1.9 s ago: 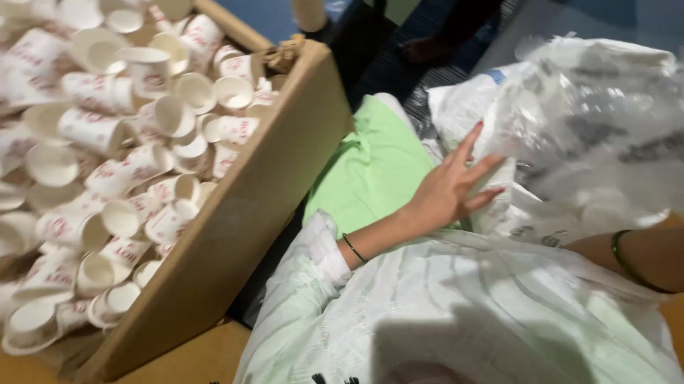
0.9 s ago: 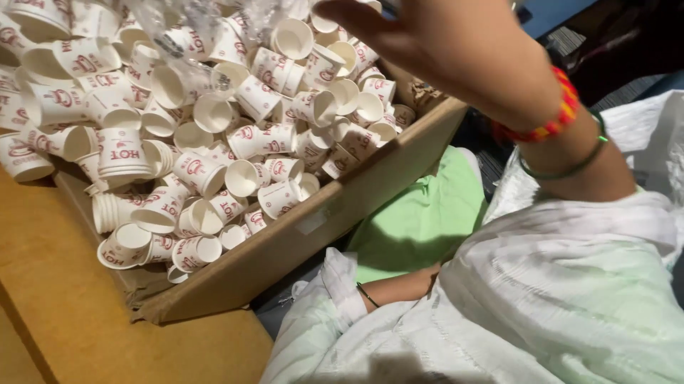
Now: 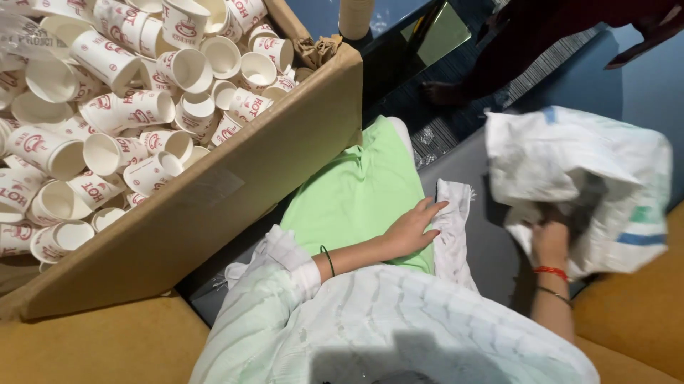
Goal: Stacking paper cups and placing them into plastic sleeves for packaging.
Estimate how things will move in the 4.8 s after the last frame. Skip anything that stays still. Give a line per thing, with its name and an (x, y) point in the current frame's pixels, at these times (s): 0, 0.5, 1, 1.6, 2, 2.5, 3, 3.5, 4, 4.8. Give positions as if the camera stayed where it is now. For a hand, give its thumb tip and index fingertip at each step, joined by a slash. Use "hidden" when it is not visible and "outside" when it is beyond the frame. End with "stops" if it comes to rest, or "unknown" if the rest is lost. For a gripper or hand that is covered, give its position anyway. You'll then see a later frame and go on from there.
clear printed plastic sleeve: hidden (646, 243) (427, 113) (392, 78) (402, 75) (405, 114) (379, 113) outside outside outside
tall stack of paper cups: (356, 17) (356, 17) (356, 17) (356, 17) (356, 17) (356, 17) (356, 17) (356, 17) (356, 17) outside
left hand: (436, 234)/(445, 201) (417, 251)/(434, 224) (417, 100)/(421, 31) (347, 17)/outside (366, 22)/(364, 7) (398, 47)/(397, 42) (384, 26)/(385, 40) outside outside outside
right hand: (527, 222)/(538, 218) (636, 245)/(652, 247) (409, 129)/(435, 77) (421, 101)/(434, 92) (432, 107)/(439, 103) (467, 50)/(427, 29) (427, 38)/(417, 53) outside outside outside/(384, 11)

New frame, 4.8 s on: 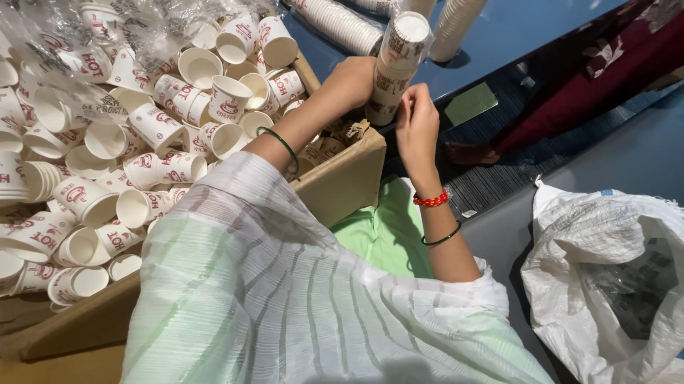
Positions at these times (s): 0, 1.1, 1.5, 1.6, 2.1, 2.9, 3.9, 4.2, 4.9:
clear printed plastic sleeve: (398, 66) (317, 33) (89, 206) (112, 224) (327, 256) (360, 285) (354, 53) stops
tall stack of paper cups: (398, 66) (313, 40) (72, 216) (93, 237) (316, 263) (357, 286) (355, 55) stops
stack of nested red-printed paper cups: hidden hidden (220, 167) (208, 181) (208, 181) (208, 181) (208, 181) (208, 181) (154, 158)
left hand: (375, 74)/(376, 69) (357, 85)/(358, 72) (83, 212)/(128, 173) (99, 233)/(154, 193) (315, 320)/(312, 291) (303, 234)/(311, 234) (157, 191)/(145, 178) (159, 189)/(147, 179) (197, 175)/(139, 133)
right hand: (399, 90)/(407, 102) (355, 115)/(383, 77) (246, 172)/(236, 143) (238, 190)/(232, 149) (343, 287)/(360, 268) (305, 284)/(326, 223) (366, 89)/(400, 69) (281, 138)/(287, 124) (188, 164)/(135, 126)

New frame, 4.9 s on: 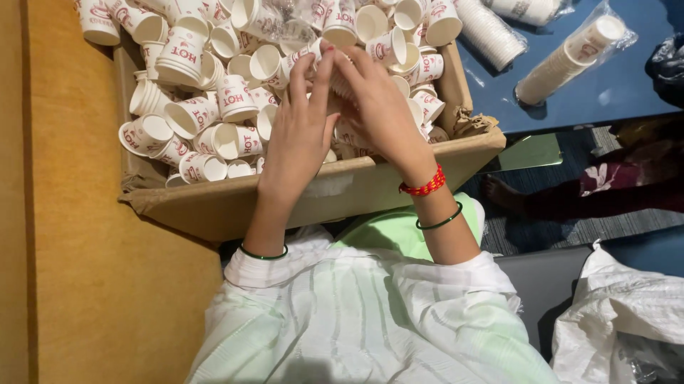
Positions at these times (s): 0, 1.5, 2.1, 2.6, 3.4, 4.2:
stack of nested red-printed paper cups: (342, 80) (354, 108) (364, 137) (354, 139) (341, 118) (350, 119)
few nested paper cups: hidden hidden (400, 84) (397, 107) hidden hidden
white paper cup with red print: hidden hidden hidden hidden (409, 68) (400, 81)
left hand: (341, 114)/(329, 50) (366, 144)/(342, 64) (368, 172)/(379, 100) (368, 171)/(368, 88) (358, 150)/(338, 64) (359, 159)/(356, 82)
right hand: (342, 100)/(332, 43) (375, 87)/(374, 93) (384, 110)/(391, 76) (421, 113)/(421, 75) (418, 87)/(405, 72) (400, 86)/(406, 72)

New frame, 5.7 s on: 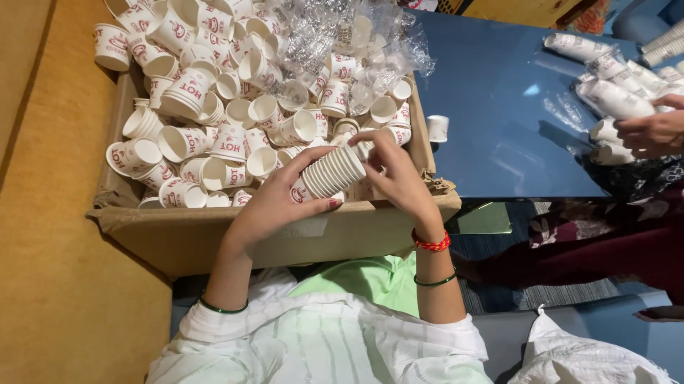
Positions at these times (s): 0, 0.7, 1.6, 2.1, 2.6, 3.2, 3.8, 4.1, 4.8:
stack of nested red-printed paper cups: (329, 174) (330, 175) (331, 167) (330, 170) (320, 160) (333, 167) (331, 154) (323, 142) (330, 152)
left hand: (334, 204)/(336, 151) (338, 203)/(336, 149) (338, 200)/(338, 148) (336, 196)/(330, 148) (329, 186)/(312, 134) (324, 200)/(327, 155) (325, 184)/(317, 144) (325, 178)/(313, 138) (325, 182)/(321, 143)
right hand: (362, 177)/(355, 144) (364, 176)/(378, 136) (457, 173)/(459, 163) (372, 175)/(384, 137) (362, 150)/(346, 137) (366, 148)/(346, 118) (384, 142)/(384, 124) (377, 145)/(383, 109) (343, 204)/(338, 181)

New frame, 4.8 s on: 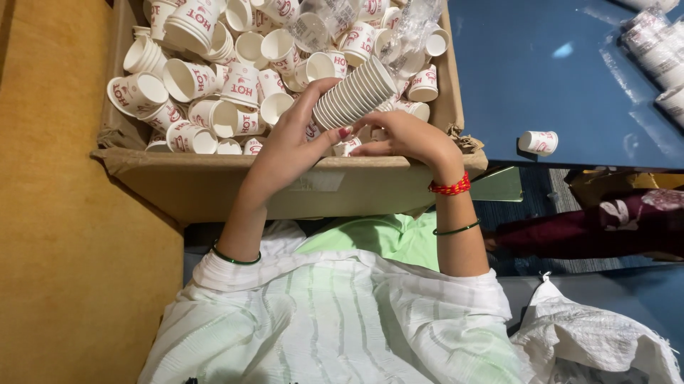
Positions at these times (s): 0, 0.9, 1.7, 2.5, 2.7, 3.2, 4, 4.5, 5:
stack of nested red-printed paper cups: (352, 96) (360, 102) (360, 97) (364, 93) (362, 89) (370, 95) (377, 96) (379, 110) (580, 98)
left hand: (343, 130)/(342, 84) (342, 137)/(341, 86) (343, 137)/(340, 87) (345, 139)/(344, 89) (343, 134)/(338, 82) (346, 139)/(344, 86) (345, 139)/(344, 87) (356, 142)/(354, 92) (326, 94)/(348, 76)
right hand: (357, 157)/(354, 132) (441, 72)/(421, 72) (389, 136)/(396, 116) (442, 84)/(413, 48) (378, 115)/(378, 122) (401, 130)/(392, 118) (438, 77)/(434, 79) (395, 100)/(388, 60) (491, 98)/(533, 66)

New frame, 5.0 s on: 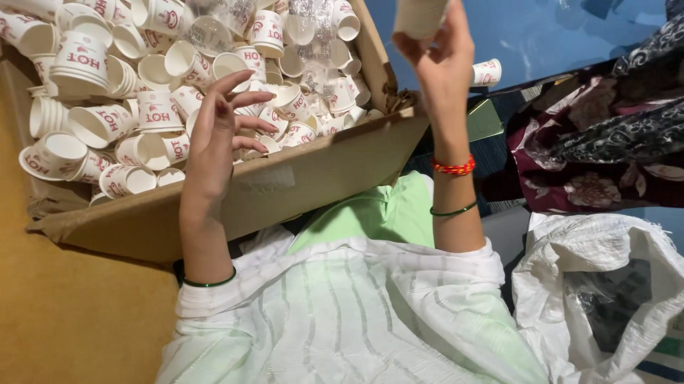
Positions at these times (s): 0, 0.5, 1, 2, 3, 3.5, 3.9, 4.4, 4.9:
stack of nested red-printed paper cups: (420, 16) (450, 51) (452, 37) stops
white paper cup with red print: hidden hidden hidden hidden outside (468, 10) stops
clear printed plastic sleeve: hidden hidden hidden hidden hidden (310, 34) (309, 36) (388, 148) (569, 138)
left hand: (215, 100)/(245, 72) (232, 99)/(251, 77) (237, 95)/(255, 76) (259, 109)/(265, 87) (266, 113)/(270, 92) (269, 114)/(270, 90) (270, 112)/(272, 88) (395, 63)/(437, 44) (478, 63)/(471, 67)
right hand: (393, 41)/outside (412, 87)/(433, 71) (480, 93)/(474, 60) (357, 51)/(365, 26) outside outside outside (464, 109)/(468, 104) (519, 58)/(511, 59)

